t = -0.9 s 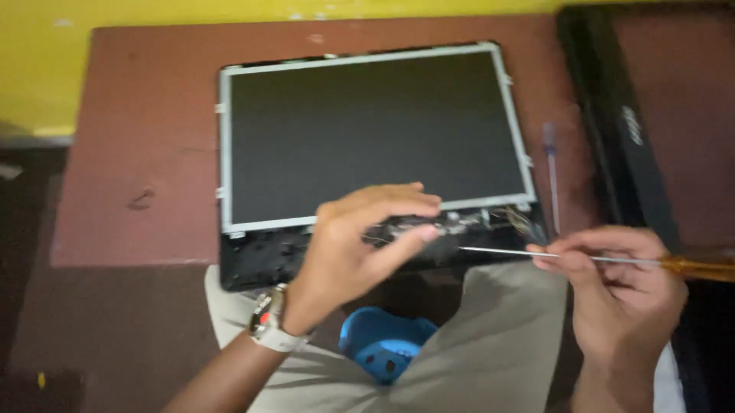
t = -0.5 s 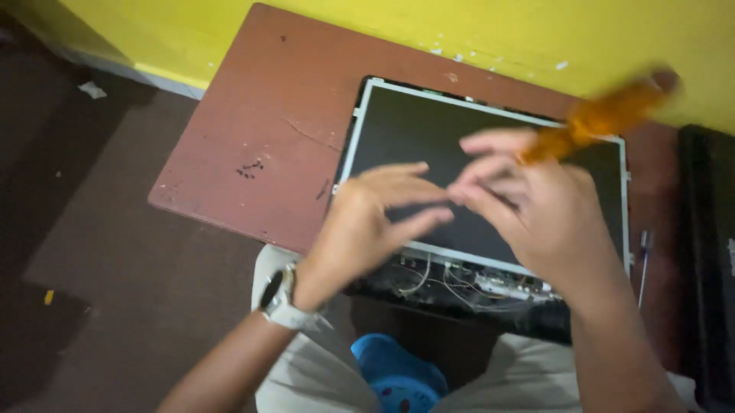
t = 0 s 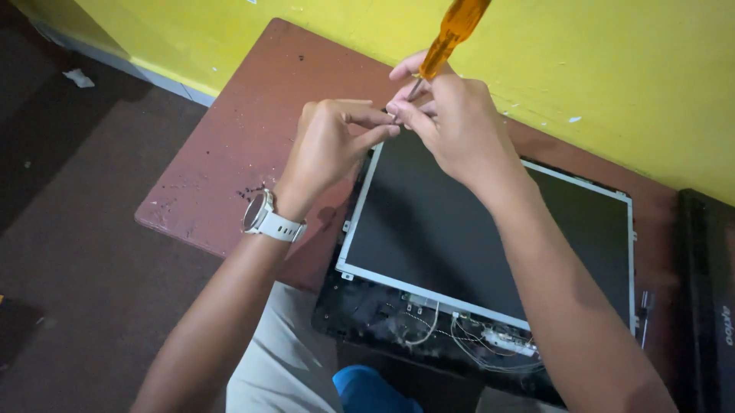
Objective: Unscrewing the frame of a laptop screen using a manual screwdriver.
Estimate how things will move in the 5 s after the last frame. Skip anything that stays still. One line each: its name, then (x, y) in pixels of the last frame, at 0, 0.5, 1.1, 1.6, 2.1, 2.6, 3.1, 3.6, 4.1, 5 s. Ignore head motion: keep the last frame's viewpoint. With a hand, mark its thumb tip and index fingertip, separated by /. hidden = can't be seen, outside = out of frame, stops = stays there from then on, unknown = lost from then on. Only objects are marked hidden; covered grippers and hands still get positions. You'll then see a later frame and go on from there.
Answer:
orange-handled screwdriver: (430, 69) (412, 73) (409, 74) (406, 74) (405, 68) (401, 71) (408, 72) (409, 72) (403, 68) (404, 77)
left hand: (400, 131)/(399, 125) (394, 127)/(391, 125) (392, 126)/(392, 123) (391, 128)/(389, 127) (388, 128)/(386, 126) (386, 129)/(387, 123) (390, 130)/(390, 124) (386, 130)/(388, 123) (385, 130)/(386, 125) (385, 131)/(383, 127)
right hand: (392, 108)/(396, 84) (382, 105)/(388, 85) (381, 104)/(385, 83) (382, 110)/(380, 96) (381, 106)/(378, 95) (375, 106)/(377, 99) (376, 104)/(377, 96) (380, 104)/(381, 94) (370, 99)/(376, 94) (377, 100)/(376, 94)

